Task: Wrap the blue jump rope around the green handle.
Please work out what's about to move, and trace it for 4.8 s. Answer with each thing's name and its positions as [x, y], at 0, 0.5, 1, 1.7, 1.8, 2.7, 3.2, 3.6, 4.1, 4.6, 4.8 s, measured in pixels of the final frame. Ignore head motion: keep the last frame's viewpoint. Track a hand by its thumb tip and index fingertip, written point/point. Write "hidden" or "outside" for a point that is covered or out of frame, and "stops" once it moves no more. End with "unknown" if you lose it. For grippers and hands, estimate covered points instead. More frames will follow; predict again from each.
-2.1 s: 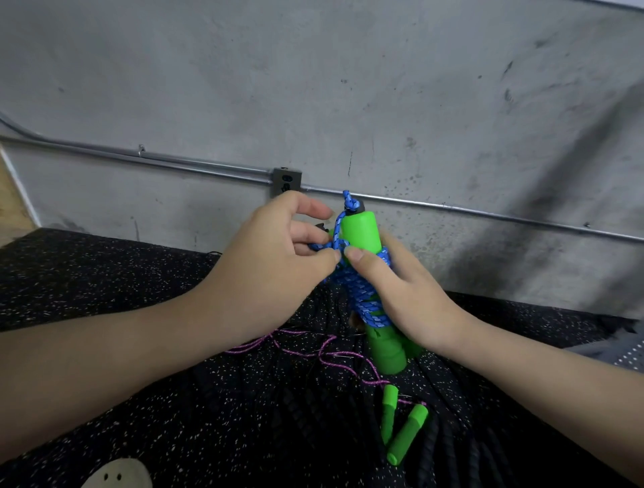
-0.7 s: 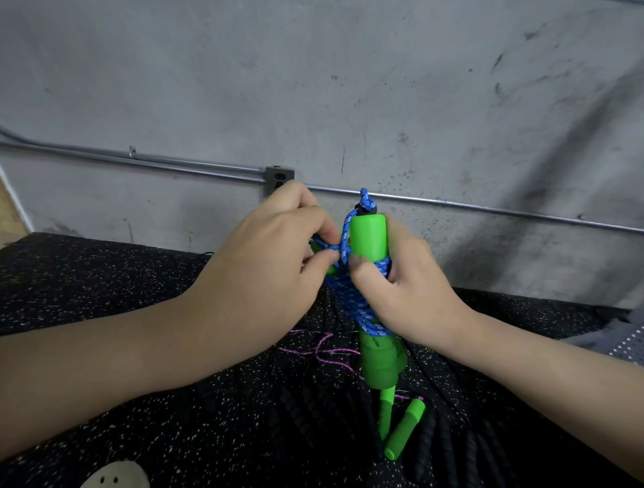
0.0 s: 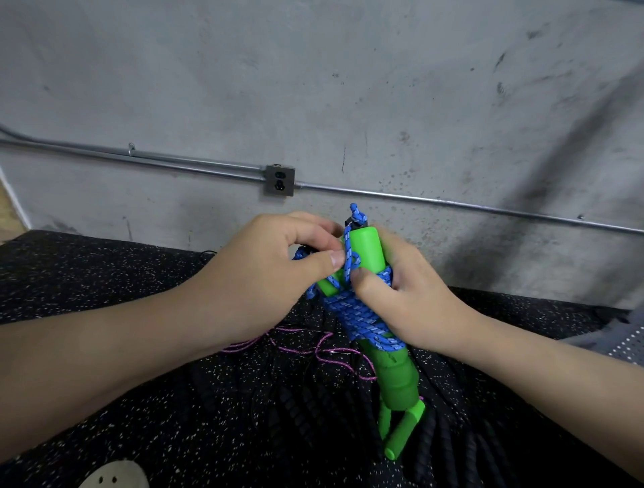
blue jump rope with green handles: [368, 310] [367, 313] [370, 311] [372, 339] [375, 340] [373, 312] [369, 308] [357, 328] [383, 350] [410, 400] [422, 457]
left hand: [338, 258]/[348, 264] [347, 253]/[333, 254] [339, 253]/[345, 246] [332, 288]/[329, 285] [330, 284]/[326, 282] [320, 285]/[306, 280] [323, 291]/[312, 289] [325, 264]/[332, 255] [335, 287]/[333, 284] [390, 315]/[332, 305] [395, 376]/[328, 358]
right hand: [352, 268]/[345, 263] [350, 266]/[340, 270] [352, 262]/[346, 273] [346, 344]/[325, 337] [349, 346]/[328, 349] [355, 314]/[334, 313] [347, 309]/[326, 307] [337, 341]/[322, 339] [368, 373]/[346, 378] [395, 473]/[396, 430] outside

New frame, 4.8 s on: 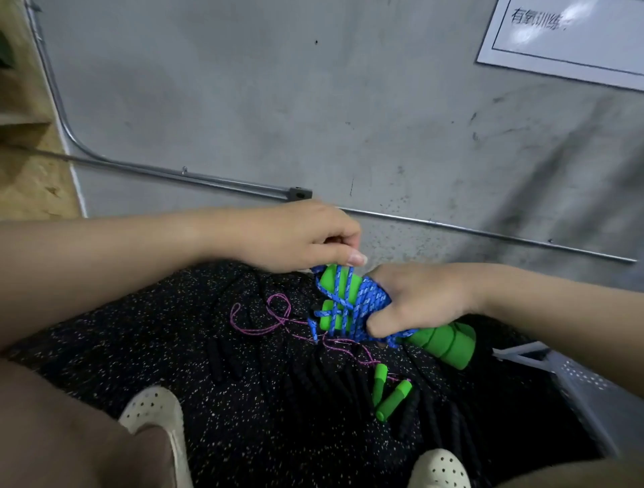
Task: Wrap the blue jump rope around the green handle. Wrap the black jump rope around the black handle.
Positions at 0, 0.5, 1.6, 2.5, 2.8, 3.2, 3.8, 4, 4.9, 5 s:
blue jump rope with green handles: [380, 314] [317, 355] [291, 459] stops
black jump rope with black foam handles: [223, 359] [223, 359] [224, 355] [255, 326] [280, 327] [394, 334] [380, 324] [372, 324] [368, 317] [369, 296]
left hand: [365, 257]/[340, 259] [322, 299]/[316, 312] [251, 364]/[239, 367] [268, 332]/[253, 323] [298, 333]/[286, 306] [334, 303]/[357, 273] [321, 270]/[314, 283] [310, 274]/[304, 286] [306, 257]/[297, 272] [304, 245]/[303, 257]
right hand: [369, 330]/[376, 324] [312, 360]/[316, 362] [304, 403]/[309, 408] [272, 308]/[263, 326] [268, 299]/[259, 306] [359, 328]/[348, 324] [370, 329]/[342, 330] [366, 333]/[337, 337] [371, 343]/[354, 337] [368, 327]/[366, 325]

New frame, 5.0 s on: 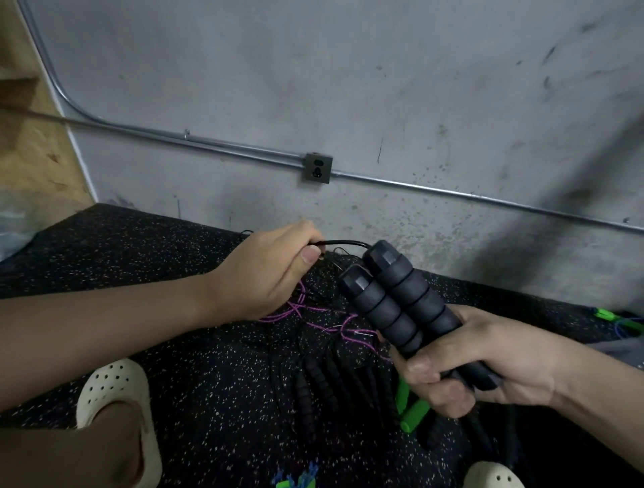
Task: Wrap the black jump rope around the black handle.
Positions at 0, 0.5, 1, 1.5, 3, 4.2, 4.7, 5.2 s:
black jump rope with black foam handles: [411, 314] [398, 237] [384, 254] [446, 280] [391, 249] [368, 252] [364, 223] [375, 238]
left hand: [316, 238]/[316, 251] [356, 253]/[358, 255] [356, 306]/[350, 315] [337, 316]/[298, 324] [363, 270]/[351, 284] [377, 253]/[363, 305] [364, 234]/[336, 268] [371, 238]/[362, 273]
right hand: [413, 375]/[409, 368] [368, 281]/[379, 281] [361, 279]/[346, 268] [423, 306]/[420, 294] [362, 286]/[361, 273] [350, 299]/[342, 284] [344, 267]/[352, 260] [355, 303]/[353, 300]

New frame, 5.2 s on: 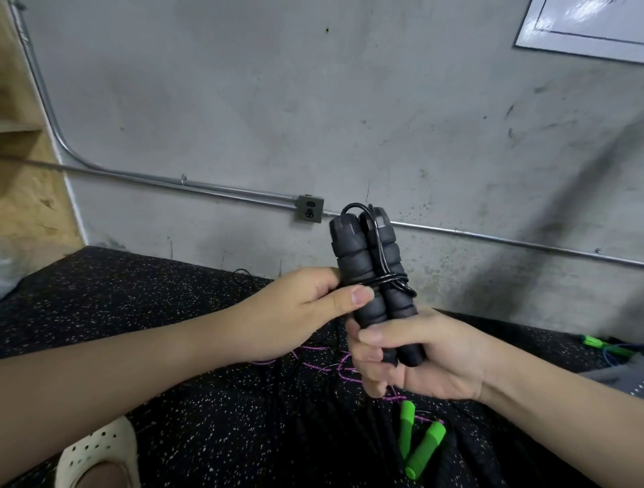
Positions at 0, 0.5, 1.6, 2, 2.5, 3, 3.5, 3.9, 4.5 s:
black jump rope with black foam handles: [377, 284] [389, 263] [388, 283] [386, 281] [382, 283] [376, 298] [360, 327] [366, 286] [369, 302]
left hand: [373, 284]/[366, 317] [387, 282]/[325, 301] [387, 298]/[335, 318] [410, 304]/[364, 320] [388, 293]/[382, 332] [410, 312]/[390, 330] [382, 315]/[350, 355] [378, 294]/[356, 339] [372, 317]/[375, 343]
right hand: [363, 347]/[360, 343] [369, 299]/[379, 311] [364, 327]/[369, 317] [365, 320]/[368, 308] [364, 340]/[375, 333] [384, 327]/[385, 321] [351, 384]/[345, 383] [350, 340]/[361, 338] [358, 365]/[358, 360]

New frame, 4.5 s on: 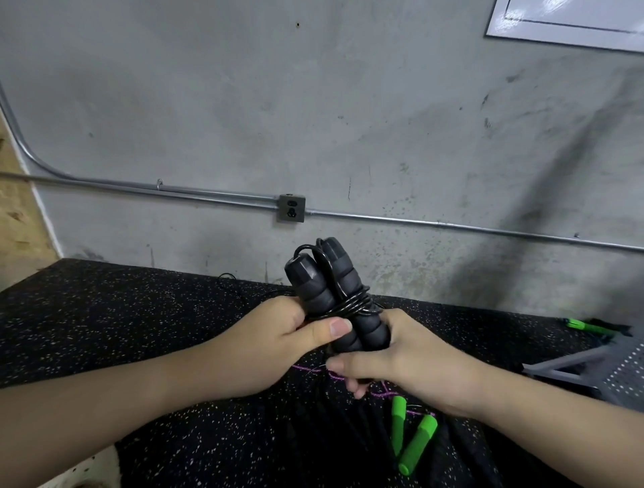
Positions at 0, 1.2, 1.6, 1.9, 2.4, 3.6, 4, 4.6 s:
black jump rope with black foam handles: [342, 302] [341, 311] [343, 323] [355, 293] [343, 287] [346, 307] [348, 318] [357, 275]
left hand: [346, 318]/[350, 345] [371, 318]/[367, 325] [364, 314]/[356, 338] [358, 303]/[323, 330] [368, 303]/[328, 331] [376, 317]/[365, 330] [361, 306]/[347, 337] [350, 292]/[313, 323]
right hand: [332, 369]/[334, 364] [326, 355]/[341, 333] [340, 393]/[331, 386] [337, 353]/[356, 350] [322, 334]/[330, 324] [335, 363]/[351, 356] [338, 381]/[328, 381] [342, 316]/[369, 325]

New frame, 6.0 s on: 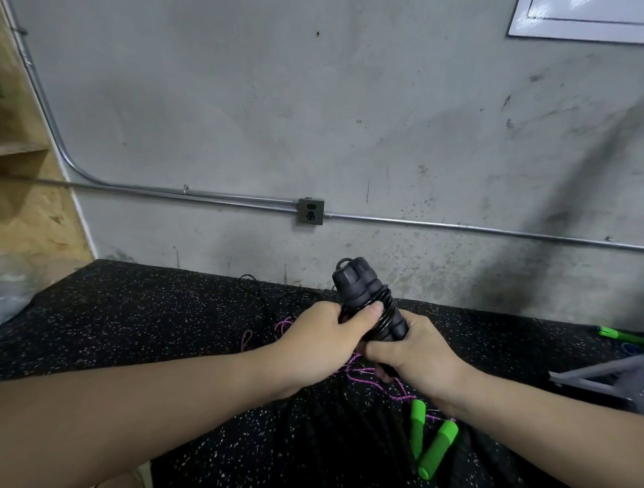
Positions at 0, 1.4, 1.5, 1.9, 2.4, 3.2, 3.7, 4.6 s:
black jump rope with black foam handles: [372, 305] [372, 295] [375, 300] [379, 282] [364, 293] [389, 276] [376, 297] [384, 285]
left hand: [381, 305]/[369, 337] [385, 294]/[379, 318] [384, 297]/[381, 315] [379, 292]/[339, 322] [378, 294]/[347, 327] [387, 295]/[332, 314] [394, 321]/[349, 328] [402, 304]/[358, 327]
right hand: [360, 354]/[367, 340] [360, 351]/[372, 330] [371, 352]/[368, 347] [370, 338]/[370, 315] [356, 341]/[368, 320] [376, 316]/[405, 323] [360, 339]/[377, 308] [373, 334]/[376, 316]

